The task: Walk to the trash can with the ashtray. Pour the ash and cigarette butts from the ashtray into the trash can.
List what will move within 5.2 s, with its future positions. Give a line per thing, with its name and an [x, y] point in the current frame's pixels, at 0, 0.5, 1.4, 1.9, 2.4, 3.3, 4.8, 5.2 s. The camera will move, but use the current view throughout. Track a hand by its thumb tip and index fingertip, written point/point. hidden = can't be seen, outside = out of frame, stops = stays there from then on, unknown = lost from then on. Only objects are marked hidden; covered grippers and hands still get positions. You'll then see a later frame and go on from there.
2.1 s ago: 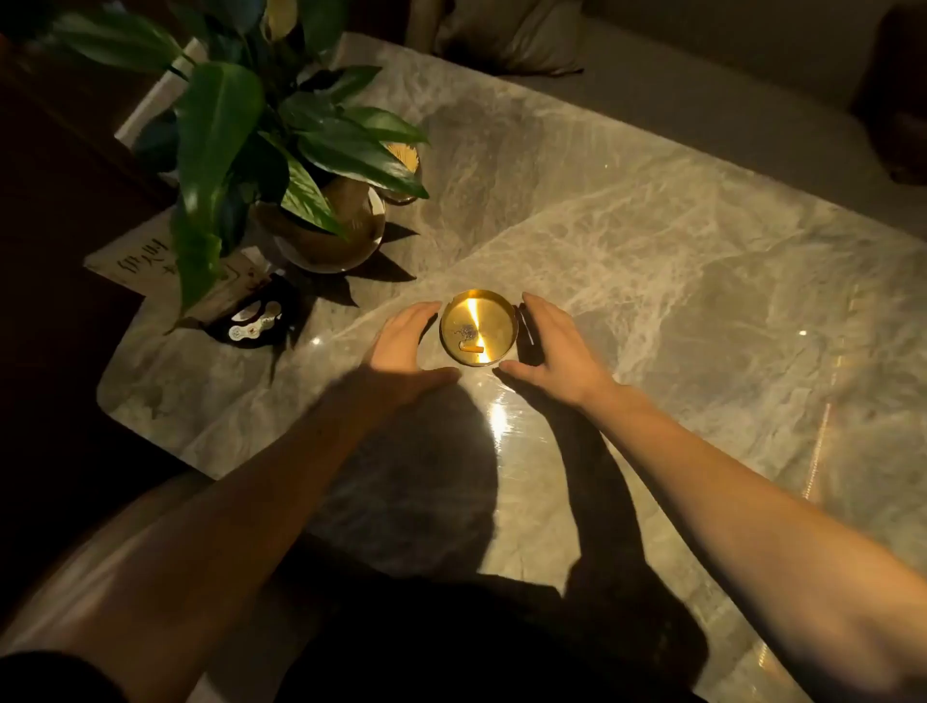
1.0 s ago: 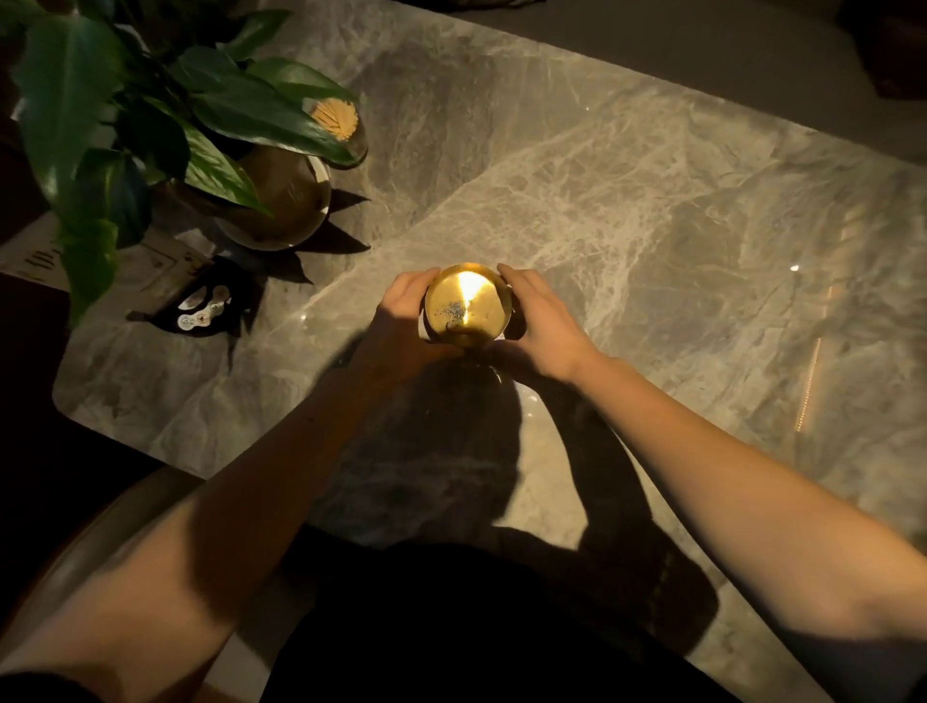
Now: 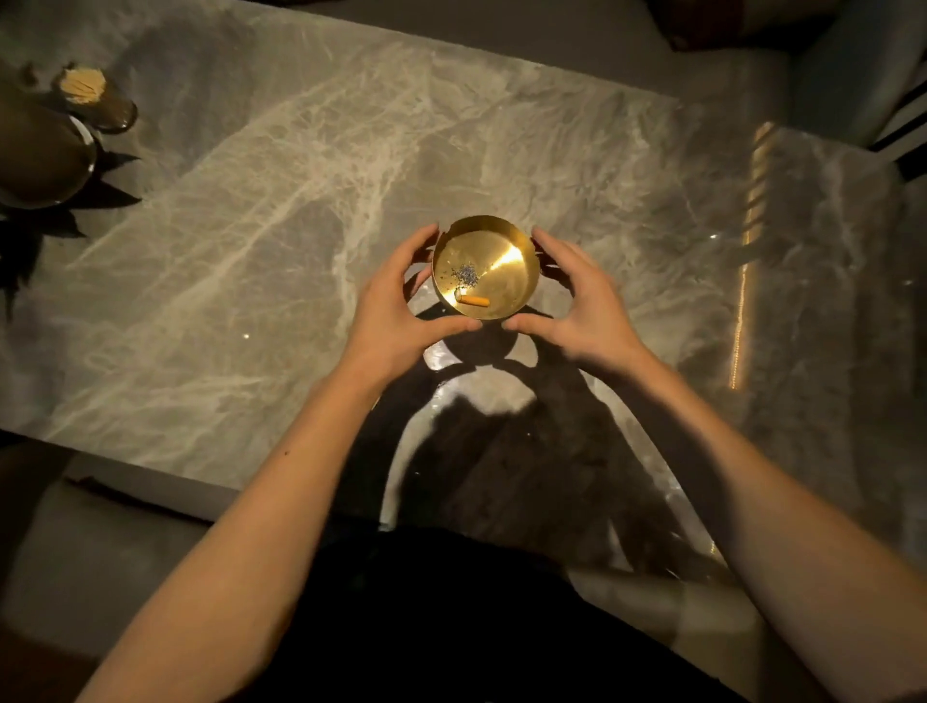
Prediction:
round gold metal ashtray: [485, 268] [533, 227] [812, 305] [854, 290] [922, 308] outside [827, 418] [786, 422]
orange cigarette butt: [474, 300] [509, 256] [779, 324] [817, 295] [887, 306] outside hidden hidden
left hand: [482, 327]/[439, 234] [512, 294]/[496, 196] [786, 377]/[741, 267] [823, 355]/[781, 252] [891, 368]/[863, 265] outside [823, 429]/[809, 419] [778, 427]/[776, 420]
right hand: [501, 329]/[532, 235] [527, 290]/[581, 206] [843, 368]/[859, 275] [866, 356]/[899, 262] outside outside [841, 432]/[830, 421] [799, 431]/[790, 426]

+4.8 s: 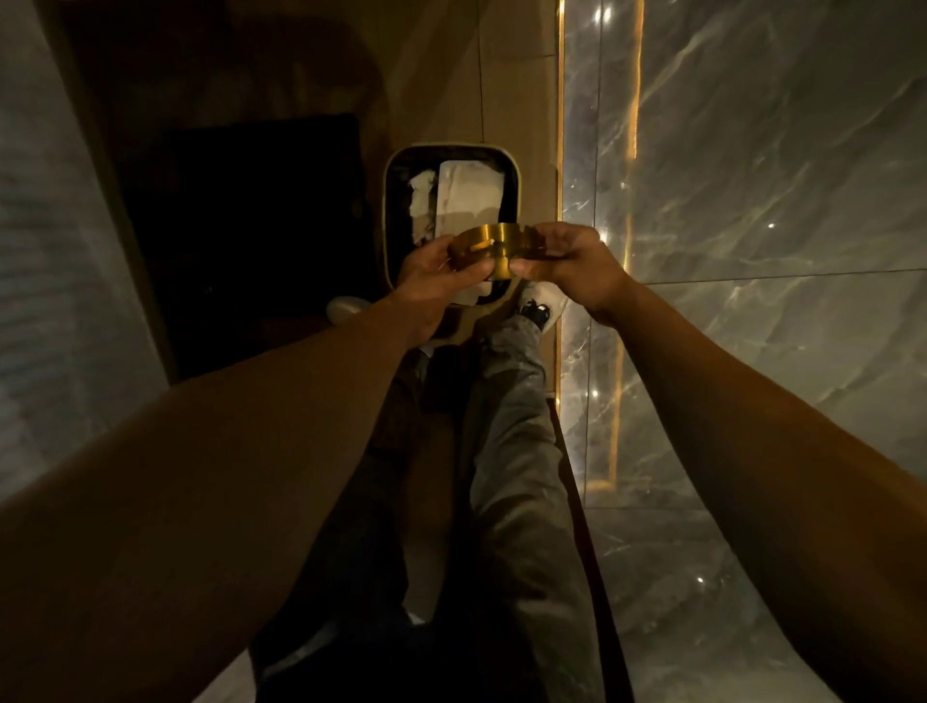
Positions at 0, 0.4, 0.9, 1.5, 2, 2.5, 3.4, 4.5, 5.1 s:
round gold metal ashtray: [495, 248] [477, 258] [467, 256] [467, 250] [468, 245] [469, 247] [465, 239] [468, 227] [465, 247]
left hand: [487, 274]/[481, 253] [465, 271]/[464, 258] [459, 256]/[459, 249] [453, 239]/[455, 244] [455, 228]/[453, 241] [450, 226]/[450, 242] [477, 275]/[439, 217] [487, 263]/[460, 199] [479, 288]/[455, 223]
right hand: [515, 272]/[515, 248] [492, 271]/[501, 257] [475, 258]/[500, 253] [473, 248]/[491, 247] [475, 252]/[488, 248] [479, 257]/[493, 244] [486, 244]/[488, 227] [475, 224]/[481, 190] [477, 248]/[468, 215]

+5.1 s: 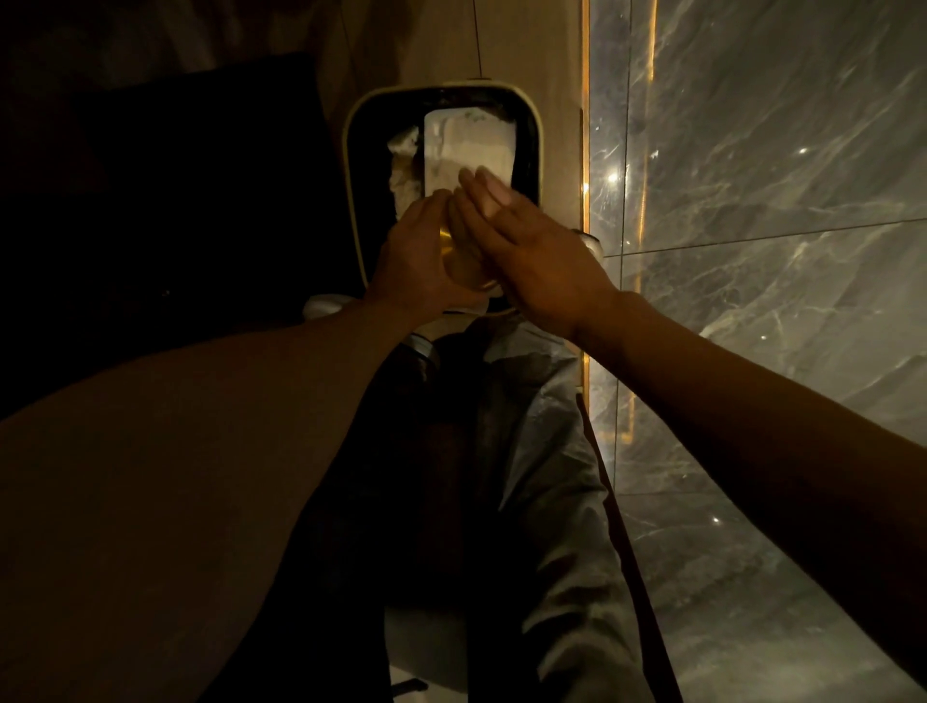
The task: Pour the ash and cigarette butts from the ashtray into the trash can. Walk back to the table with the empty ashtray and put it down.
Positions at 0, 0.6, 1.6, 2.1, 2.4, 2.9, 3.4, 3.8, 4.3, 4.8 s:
round gold metal ashtray: [468, 241] [469, 239] [465, 225] [475, 225] [479, 222] [487, 224] [513, 215] [566, 188] hidden hidden
left hand: [492, 300]/[451, 205] [498, 296]/[454, 204] [495, 280]/[451, 189] [505, 284]/[457, 196] [505, 277]/[461, 185] [508, 279]/[465, 180] [505, 183]/[516, 203] [488, 114]/[508, 112] unknown
right hand: [487, 248]/[469, 196] [487, 256]/[477, 206] [493, 240]/[473, 189] [497, 239]/[480, 186] [496, 237]/[484, 187] [515, 219]/[507, 179] [573, 196]/[542, 201] [663, 147]/[644, 151] unknown

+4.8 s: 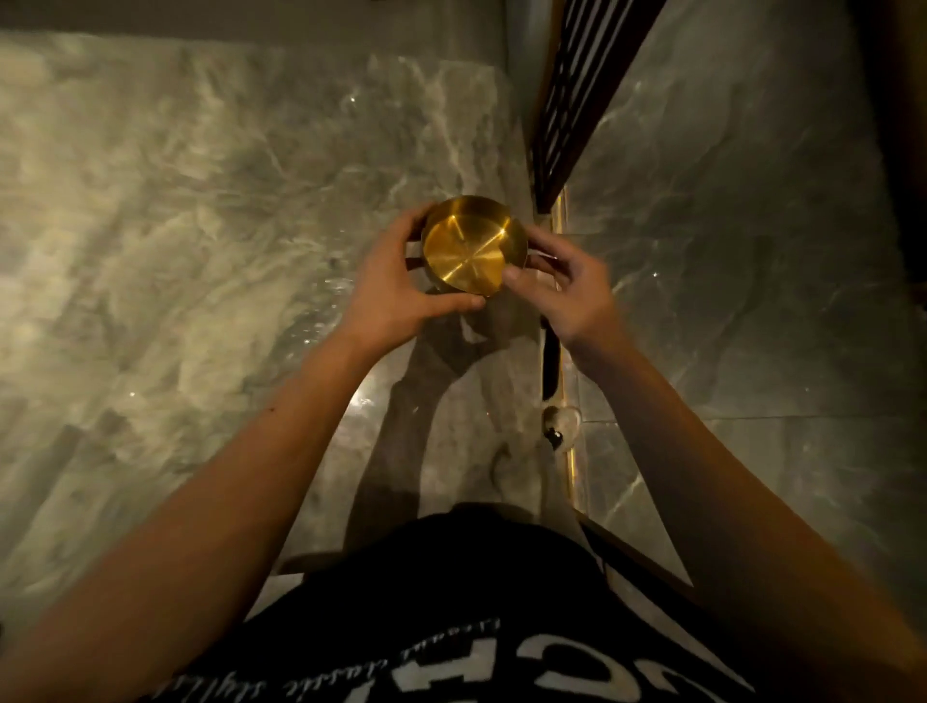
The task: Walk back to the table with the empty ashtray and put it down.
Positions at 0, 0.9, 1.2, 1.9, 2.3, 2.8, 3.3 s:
round gold metal ashtray: [474, 246] outside outside outside outside outside outside
left hand: [483, 306]/[436, 210] outside outside outside outside outside outside
right hand: [504, 276]/[517, 236] outside/[0, 268] outside outside outside outside outside

